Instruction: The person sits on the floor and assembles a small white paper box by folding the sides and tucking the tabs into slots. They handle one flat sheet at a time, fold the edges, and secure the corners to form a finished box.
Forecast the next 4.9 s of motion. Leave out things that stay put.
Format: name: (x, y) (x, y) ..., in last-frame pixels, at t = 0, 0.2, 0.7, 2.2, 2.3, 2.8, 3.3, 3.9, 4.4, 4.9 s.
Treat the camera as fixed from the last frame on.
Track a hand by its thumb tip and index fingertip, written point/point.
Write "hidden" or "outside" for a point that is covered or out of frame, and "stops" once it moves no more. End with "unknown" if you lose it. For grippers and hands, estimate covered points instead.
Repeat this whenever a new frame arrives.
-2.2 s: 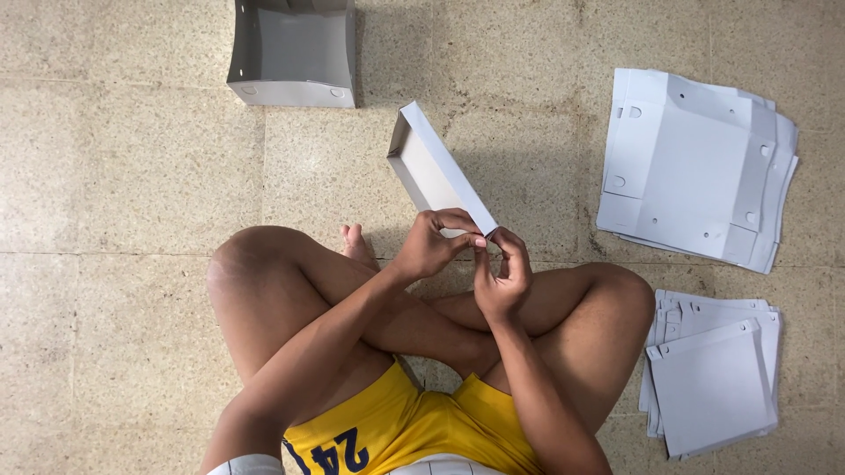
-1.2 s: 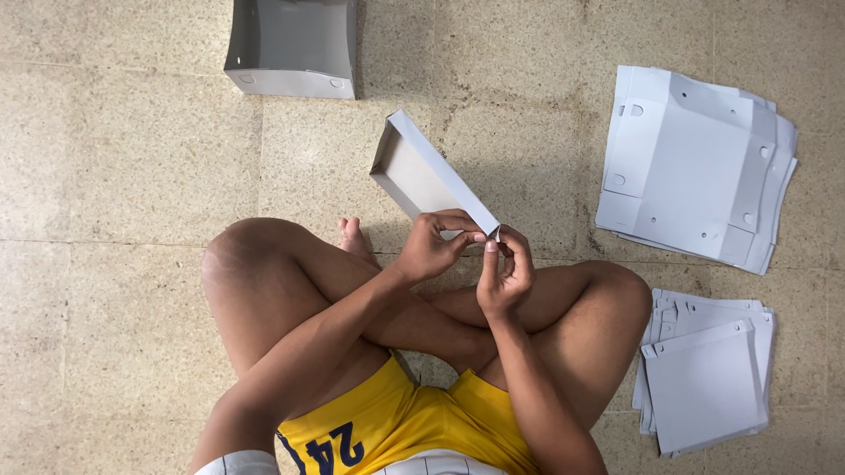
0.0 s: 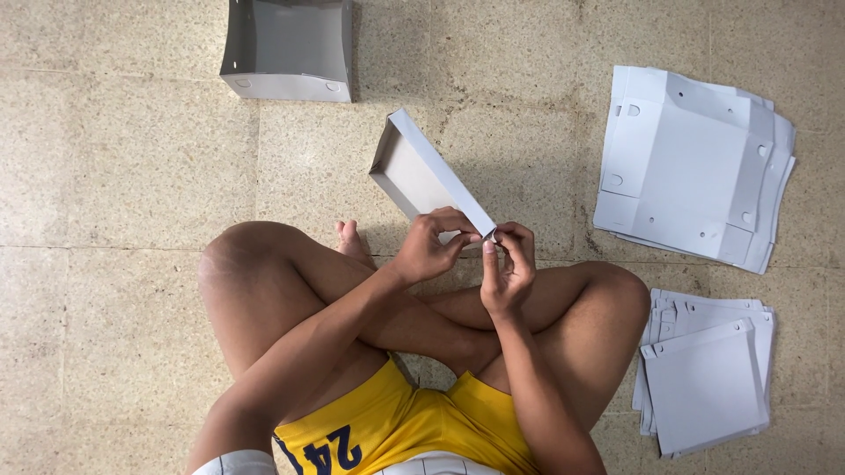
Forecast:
shallow white paper box lid: (425, 178) (424, 184) (421, 183) (432, 182) (443, 184) (467, 161) (474, 169) (466, 172) (472, 161) (471, 162)
left hand: (479, 233)/(481, 238) (478, 239)/(476, 241) (478, 230)/(480, 234) (479, 242)/(485, 221) (491, 244)/(493, 220) (490, 231)/(499, 225) (440, 227)/(442, 195) (398, 215)/(401, 206) (410, 198)/(411, 196) (406, 203)/(408, 188)
right hand: (488, 242)/(488, 240) (487, 245)/(486, 242) (486, 241)/(489, 236) (484, 249)/(486, 224) (481, 251)/(498, 224) (490, 232)/(500, 211) (503, 219)/(508, 223) (502, 229)/(506, 229) (500, 221)/(503, 222) (507, 222)/(505, 222)

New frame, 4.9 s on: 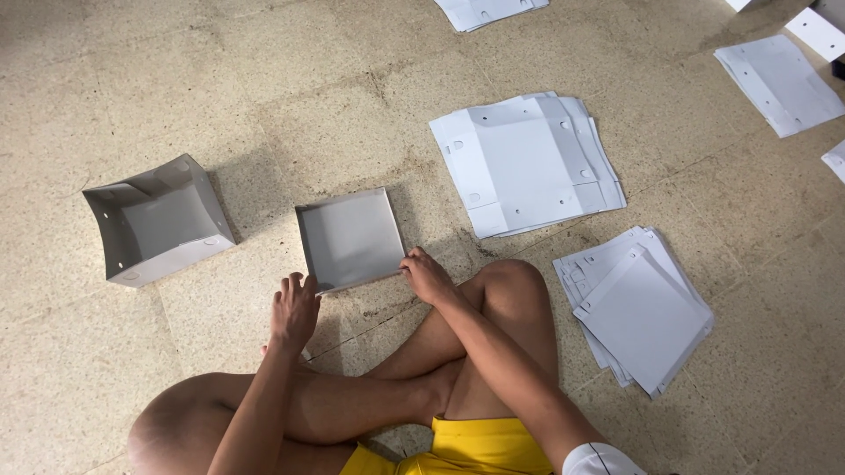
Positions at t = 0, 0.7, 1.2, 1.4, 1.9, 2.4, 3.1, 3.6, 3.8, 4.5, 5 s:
shallow white paper box lid: (350, 241) (349, 239) (351, 240) (349, 240) (346, 245) (342, 244) (366, 247) (330, 263) (322, 267) (307, 274) (306, 277)
left hand: (316, 300)/(310, 288) (321, 300)/(318, 293) (322, 301)/(318, 299) (322, 299)/(318, 298) (321, 311)/(319, 304) (326, 305)/(328, 299) (371, 311)/(376, 300) (382, 299)/(383, 290) (378, 294)/(380, 283) (369, 295)/(366, 280) (359, 296)/(361, 283)
right hand: (403, 272)/(403, 272) (405, 269)/(403, 267) (406, 272)/(405, 271) (406, 272)/(406, 270) (405, 276)/(406, 274) (401, 268)/(401, 268) (375, 290)/(371, 304) (372, 271)/(374, 262) (372, 278)/(375, 266) (370, 294)/(372, 288) (368, 296)/(369, 293)

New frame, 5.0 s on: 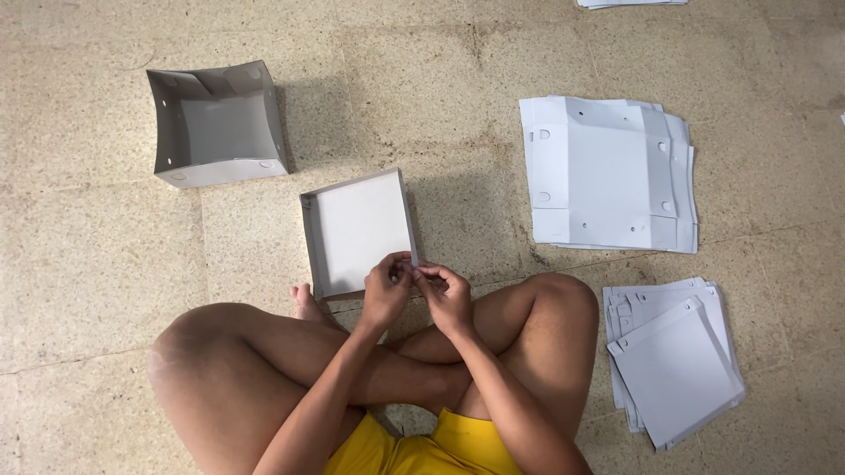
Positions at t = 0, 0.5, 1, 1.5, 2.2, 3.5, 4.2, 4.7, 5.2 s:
shallow white paper box lid: (359, 235) (362, 231) (364, 233) (366, 230) (396, 207) (423, 210) (427, 210) (416, 220) (401, 222)
left hand: (407, 272)/(411, 258) (414, 270)/(418, 258) (409, 273)/(416, 260) (415, 272)/(416, 251) (428, 270)/(423, 274) (415, 274)/(417, 271) (419, 265)/(411, 267) (370, 260)/(369, 260) (354, 256)/(349, 262)
right hand: (417, 274)/(418, 271) (422, 269)/(419, 269) (420, 274)/(420, 251) (423, 273)/(421, 250) (427, 273)/(433, 250) (414, 281)/(414, 253) (412, 276)/(414, 251) (438, 266)/(463, 245) (444, 271)/(447, 258)

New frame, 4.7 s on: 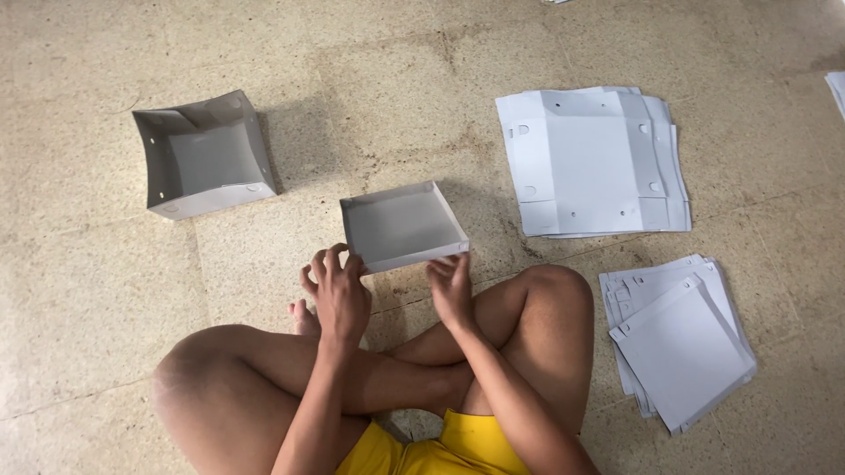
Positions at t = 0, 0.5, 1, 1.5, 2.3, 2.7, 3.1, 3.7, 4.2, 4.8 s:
shallow white paper box lid: (403, 227) (389, 230) (392, 225) (394, 229) (395, 230) (394, 220) (388, 216) stops
left hand: (360, 270)/(359, 271) (346, 268)/(342, 274) (355, 279)/(351, 281) (353, 284)/(356, 283) (353, 277)/(341, 255) (362, 273)/(359, 267) (356, 275)/(347, 266) (353, 274)/(347, 262) (360, 275)/(354, 271) (352, 278)/(353, 270)
right hand: (430, 270)/(452, 247) (436, 274)/(437, 260) (435, 270)/(440, 267) (439, 272)/(441, 266) (438, 269)/(449, 236) (437, 260)/(437, 242) (436, 256)/(446, 233) (436, 254)/(441, 240) (440, 255)/(441, 256) (438, 256)/(439, 247)

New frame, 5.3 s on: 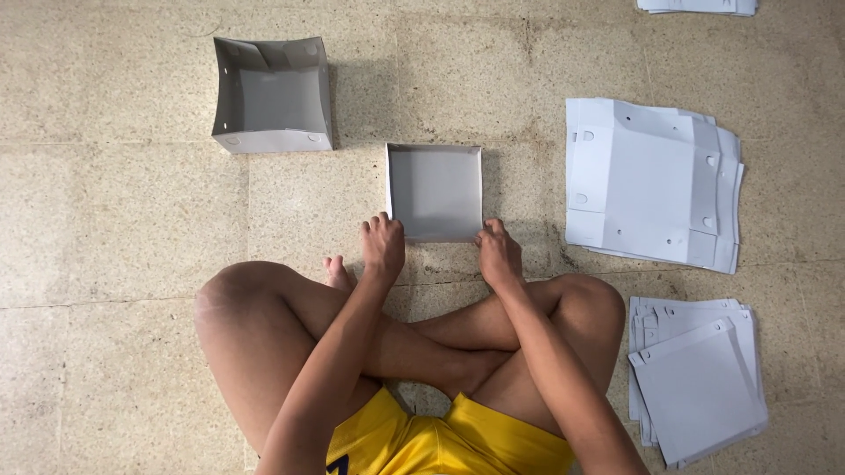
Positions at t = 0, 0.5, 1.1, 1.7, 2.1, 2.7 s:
shallow white paper box lid: (434, 193) (438, 199) (456, 216) (487, 220) (500, 207) (390, 75)
deep white paper box base: (272, 96) (272, 96) (274, 98) (385, 176) (386, 175) (396, 168)
left hand: (391, 238)/(394, 237) (396, 249)/(389, 220) (323, 161)/(315, 146) (413, 229)/(407, 180) (382, 226)/(343, 174) (376, 212)/(349, 161)
right hand: (477, 240)/(479, 242) (469, 236)/(492, 219) (499, 229)/(503, 220) (536, 212)/(530, 215) (546, 204)/(549, 199) (412, 79)/(397, 52)

